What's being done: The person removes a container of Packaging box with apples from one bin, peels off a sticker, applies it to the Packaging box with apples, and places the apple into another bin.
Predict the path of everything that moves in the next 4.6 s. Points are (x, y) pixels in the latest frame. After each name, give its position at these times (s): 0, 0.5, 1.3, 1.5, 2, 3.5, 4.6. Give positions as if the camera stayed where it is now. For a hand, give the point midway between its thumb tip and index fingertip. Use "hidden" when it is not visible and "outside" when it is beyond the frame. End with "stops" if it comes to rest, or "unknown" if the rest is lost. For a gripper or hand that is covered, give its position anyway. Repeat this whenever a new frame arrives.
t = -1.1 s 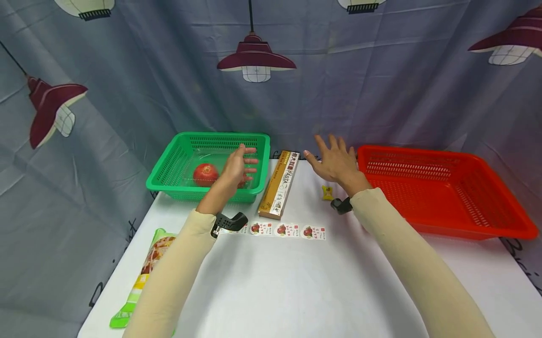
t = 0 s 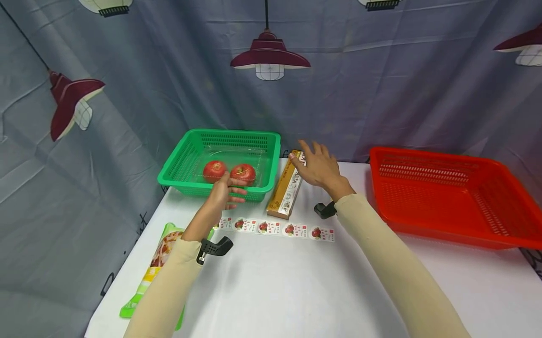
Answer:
left hand: (242, 179) (238, 188) stops
right hand: (300, 147) (294, 148) (284, 151) (279, 152) (268, 154) (247, 165) unknown

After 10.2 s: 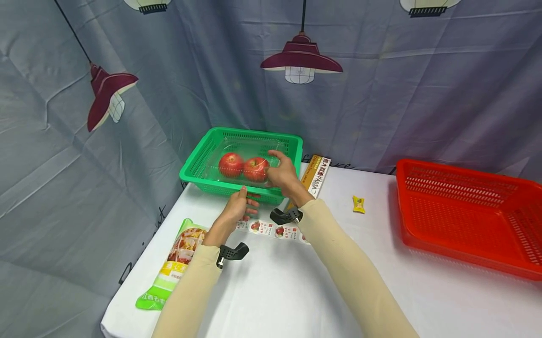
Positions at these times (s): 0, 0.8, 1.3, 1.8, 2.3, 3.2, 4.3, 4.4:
right hand: (271, 160) (276, 159) (281, 158) (284, 157) (287, 155) (298, 156) (321, 158) (323, 159)

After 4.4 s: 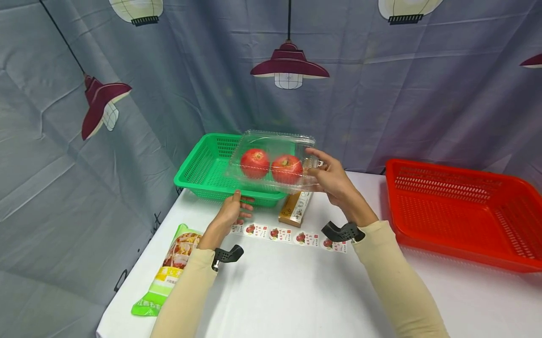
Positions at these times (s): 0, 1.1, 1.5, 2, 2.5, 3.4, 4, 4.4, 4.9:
left hand: (251, 196) (251, 196) (251, 196) (249, 196) (250, 196) (250, 196) (250, 196) (249, 197) (240, 200)
right hand: (312, 160) (337, 168) (344, 175) (352, 187) (361, 203) (366, 238) (364, 264) (364, 269) (362, 270)

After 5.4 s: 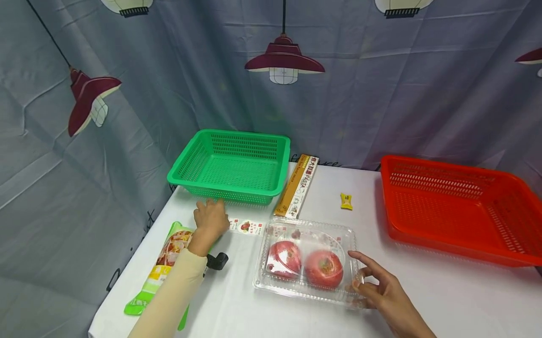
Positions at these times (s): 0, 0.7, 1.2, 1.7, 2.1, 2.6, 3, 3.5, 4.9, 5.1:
strip of fruit stickers: (263, 229) (264, 227) (264, 224) (264, 213) (267, 209) (278, 214) (289, 224) (293, 229) (301, 232) (302, 233)
left hand: (228, 212) (223, 223) (237, 212) (249, 203) (266, 204) (289, 218) (298, 231) (301, 235) (306, 235) (305, 232)
right hand: (357, 269) (357, 271) (356, 270) (361, 258) (346, 240) (318, 234) (309, 236) stops

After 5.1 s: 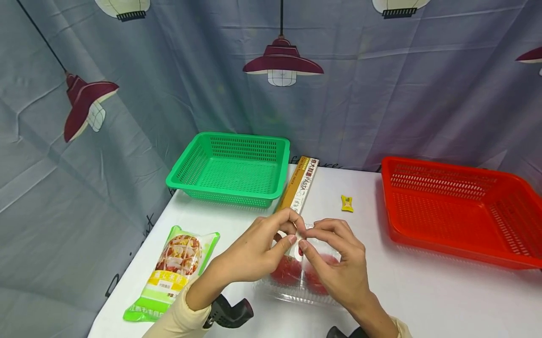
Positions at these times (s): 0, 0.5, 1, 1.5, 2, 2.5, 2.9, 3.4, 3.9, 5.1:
strip of fruit stickers: (299, 242) (298, 241) (298, 242) (288, 242) (280, 231) (260, 224) (254, 231) (248, 233) (249, 232) (253, 229)
single fruit label sticker: hidden hidden hidden (300, 239) (300, 240) (298, 247) (300, 242) (301, 242) (300, 247) (320, 244)
left hand: (305, 237) (305, 236) (305, 237) (295, 233) (276, 229) (265, 222) (251, 217) (226, 208) (209, 203) (226, 215)
right hand: (308, 240) (307, 240) (310, 240) (313, 241) (316, 241) (319, 240) (320, 237) (321, 237) (319, 240) (336, 237)

